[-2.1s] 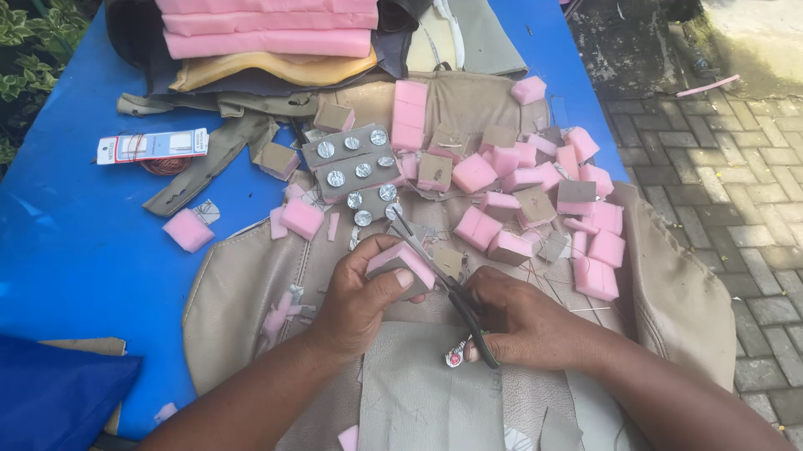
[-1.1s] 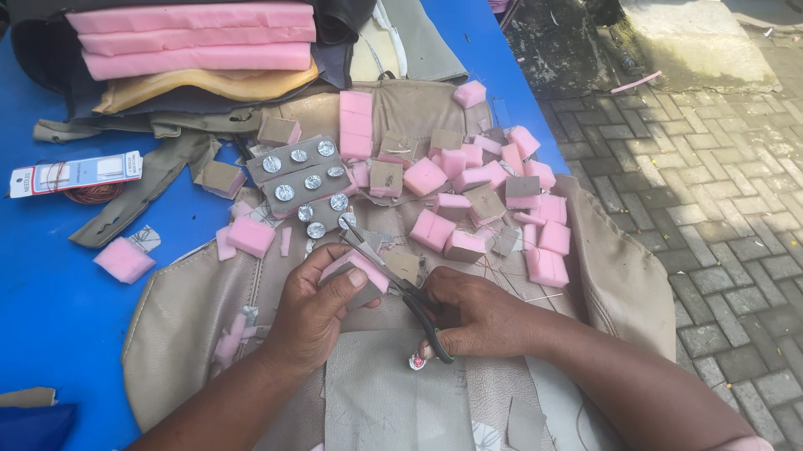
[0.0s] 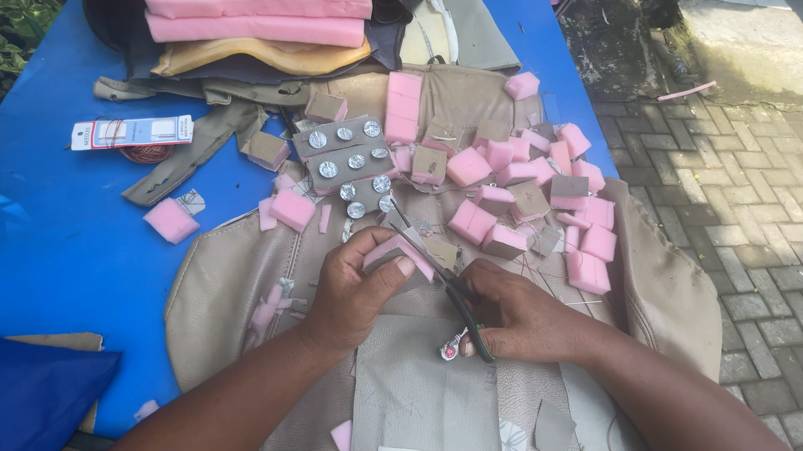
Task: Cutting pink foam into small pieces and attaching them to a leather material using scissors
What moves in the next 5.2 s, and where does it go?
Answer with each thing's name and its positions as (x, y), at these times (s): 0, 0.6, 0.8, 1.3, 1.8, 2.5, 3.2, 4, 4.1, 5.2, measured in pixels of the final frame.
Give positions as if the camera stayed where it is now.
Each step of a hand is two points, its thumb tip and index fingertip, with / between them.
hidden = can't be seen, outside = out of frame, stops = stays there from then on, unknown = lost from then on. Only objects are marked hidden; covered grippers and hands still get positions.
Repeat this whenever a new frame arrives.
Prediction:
black scissors with green-lined handles: (444, 277) (443, 277) (442, 276) (438, 275) (438, 275) (441, 280) (442, 281) (441, 282) (440, 282) (466, 306)
pink foam block with grey leather facing: (399, 262) (390, 259) (396, 263) (391, 260) (393, 259) (397, 267) (400, 271) (401, 277) (399, 276) (425, 284)
left hand: (411, 258)/(412, 249) (397, 255)/(397, 247) (408, 255)/(409, 249) (402, 250)/(401, 248) (405, 254)/(407, 249) (407, 261)/(408, 260) (416, 269)/(411, 269) (410, 265)/(416, 267) (411, 263)/(414, 268) (420, 305)/(425, 273)
right hand: (451, 343)/(458, 305) (452, 344)/(453, 312) (451, 344)/(458, 312) (446, 332)/(465, 312) (449, 343)/(483, 322) (449, 349)/(482, 324) (450, 351)/(472, 326) (450, 351)/(467, 326) (448, 351)/(477, 329) (484, 317)/(490, 279)

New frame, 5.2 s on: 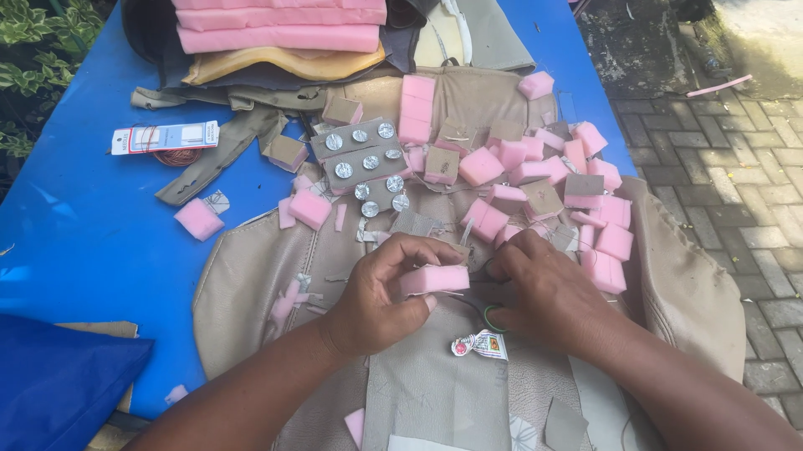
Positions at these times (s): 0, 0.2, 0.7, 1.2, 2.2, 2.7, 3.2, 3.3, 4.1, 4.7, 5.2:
black scissors with green-lined handles: (477, 303) (489, 290) (482, 315) stops
pink foam block with grey leather facing: (434, 279) (448, 293) (464, 283) (486, 297) (476, 283) (472, 282) (477, 288) (479, 286) (476, 287) (467, 281) (457, 269)
left hand: (429, 300)/(434, 269) (436, 308)/(440, 286) (450, 287)/(462, 302) (482, 329)/(493, 333) (462, 294)/(474, 262) (463, 301)/(472, 264) (465, 315)/(476, 263) (467, 312)/(470, 258) (456, 301)/(469, 261) (460, 299)/(449, 240) (455, 290)/(450, 259)
right hand: (496, 315)/(502, 277) (498, 316)/(495, 312) (517, 280)/(489, 266) (490, 311)/(478, 261) (495, 297)/(499, 293) (491, 292)/(500, 287) (491, 304)/(489, 263) (492, 301)/(488, 258) (479, 309)/(478, 281) (510, 288)/(489, 239) (504, 267)/(490, 256)

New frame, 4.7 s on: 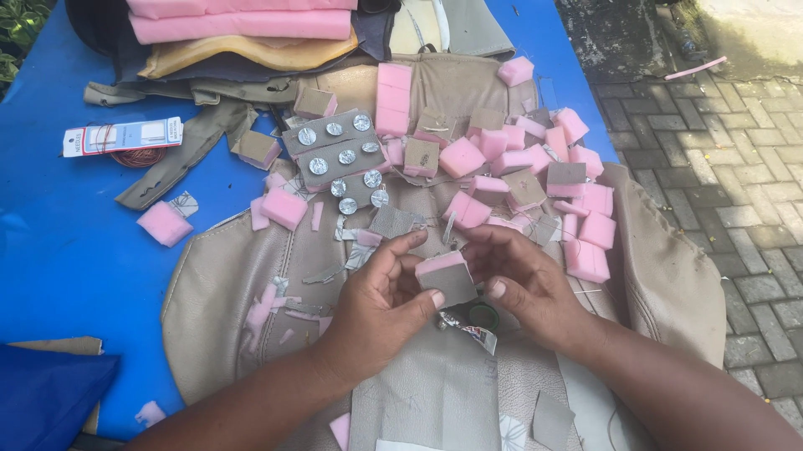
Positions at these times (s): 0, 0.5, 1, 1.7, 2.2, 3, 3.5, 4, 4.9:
pink foam block with grey leather facing: (445, 278) (435, 267) (390, 223) (387, 227) (385, 224) (387, 229) (400, 242) (404, 289) (433, 326)
small crumpled glue tube: (472, 332) (472, 332) (472, 332) (472, 332) (472, 332) (472, 332) (453, 323) (487, 313) (495, 309)
pink foam block with tan leather facing: hidden (428, 297) (428, 297) (462, 269) (485, 258) stops
left hand: (439, 298)/(426, 236) (433, 289)/(427, 257) (385, 233)/(380, 215) (384, 232)/(379, 216) (385, 235)/(380, 217) (387, 240)/(381, 220) (393, 258)/(386, 231) (387, 290)/(407, 262) (424, 304)/(447, 290)
right hand: (489, 285)/(467, 234) (483, 262)/(469, 251) (458, 256)/(455, 249) (473, 284)/(466, 246) (484, 274)/(490, 244) (521, 252)/(493, 244) (445, 355)/(443, 302) (487, 310)/(473, 288) (486, 311)/(494, 308)

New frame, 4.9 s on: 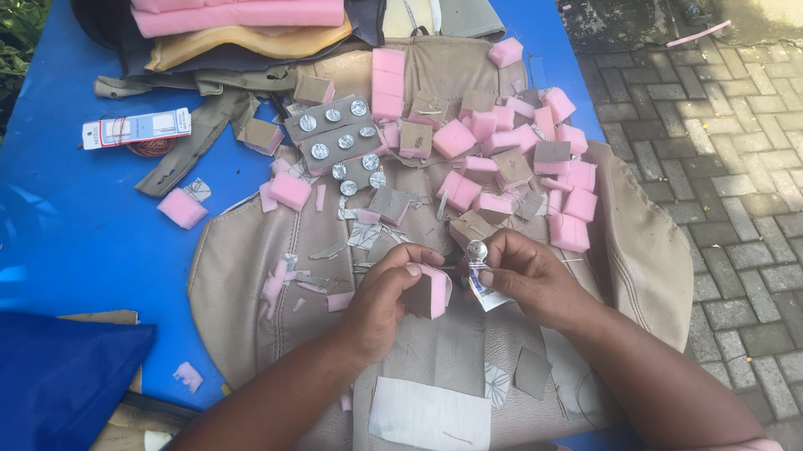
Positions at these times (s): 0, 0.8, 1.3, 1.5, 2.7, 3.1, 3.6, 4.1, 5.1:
pink foam block with grey leather facing: (428, 291) (458, 291) (449, 302) (446, 293) (449, 312) (440, 304) (455, 326) stops
small crumpled glue tube: (482, 276) (482, 264) (480, 271) (471, 275) (492, 255) (498, 245) (476, 271) (432, 266) (422, 257)
left hand: (420, 272)/(440, 261) (436, 285)/(439, 255) (439, 288)/(453, 265) (435, 289)/(449, 258) (449, 283)/(466, 276) (438, 278)/(454, 271) (458, 301)/(449, 264) (424, 262)/(421, 258) (418, 267)/(424, 263)
right hand: (474, 277)/(481, 274) (473, 280)/(489, 267) (466, 307)/(494, 275) (460, 310)/(488, 284) (477, 272)/(503, 260) (504, 249)/(507, 238) (486, 270)/(487, 265) (475, 272)/(467, 254) (496, 248)/(477, 232)

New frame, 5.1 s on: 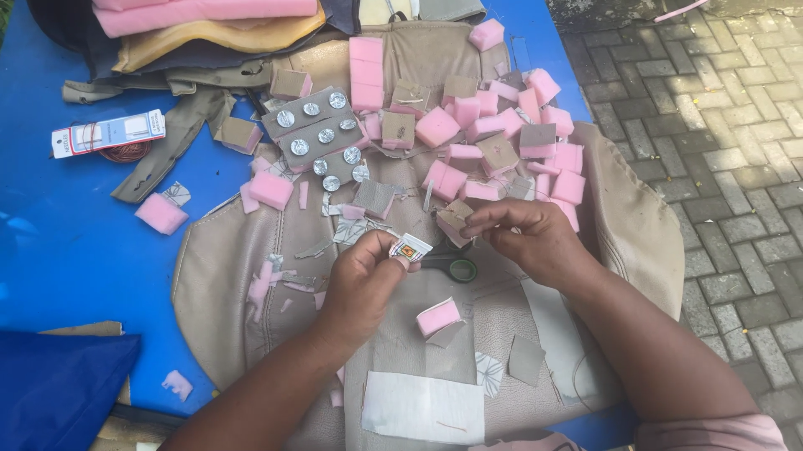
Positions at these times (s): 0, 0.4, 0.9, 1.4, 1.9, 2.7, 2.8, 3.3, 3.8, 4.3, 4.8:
black scissors with green-lined handles: (435, 259) (435, 259) (435, 259) (435, 259) (429, 259) (423, 248) (423, 250) (431, 247) (446, 237) (438, 235) (438, 235)
small crumpled glue tube: (409, 249) (404, 245) (417, 259) (412, 244) (386, 226) (386, 224) (385, 224) (388, 236) (414, 260) (451, 283) (456, 281)
left hand: (404, 260)/(411, 255) (403, 257)/(407, 248) (416, 271)/(424, 262) (406, 259)/(413, 249) (389, 237)/(388, 231) (387, 234)/(390, 239) (385, 234)/(389, 238) (396, 240)/(401, 248) (424, 263)/(420, 249) (446, 287)/(439, 286) (454, 294)/(450, 268)
right hand: (484, 236)/(464, 221) (488, 225)/(467, 206) (476, 231)/(467, 219) (481, 234)/(466, 234) (480, 276)/(478, 256) (455, 299)/(472, 270) (450, 301)/(468, 274) (451, 287)/(474, 280) (487, 266)/(492, 259) (459, 287)/(456, 279) (469, 278)/(466, 275)

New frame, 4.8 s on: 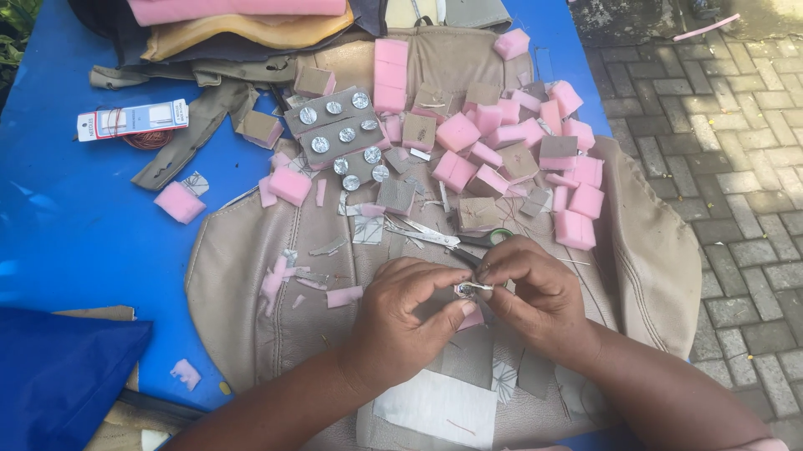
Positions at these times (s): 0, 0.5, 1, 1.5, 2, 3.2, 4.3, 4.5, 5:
pink foam block with grey leather facing: (472, 319) (472, 319) (472, 319) (428, 261) (443, 275) (447, 270) (450, 272) (453, 276) (457, 281)
small crumpled glue tube: (472, 289) (472, 302) (517, 240) (481, 267) (478, 264) (480, 276) (495, 269) (490, 266) (487, 262)
left hand: (470, 302)/(467, 276) (460, 296)/(461, 271) (457, 358)/(479, 272) (429, 262)/(427, 231) (429, 260)/(435, 240) (447, 285)/(448, 243) (436, 280)/(445, 245) (443, 286)/(451, 250) (448, 293)/(454, 257)
right hand: (485, 288)/(483, 284) (486, 299)/(482, 293) (522, 251)/(530, 243) (489, 268)/(493, 264) (479, 269)/(484, 260) (489, 271)/(489, 267) (508, 256)/(499, 252) (502, 251)/(495, 249) (497, 251)/(496, 252)

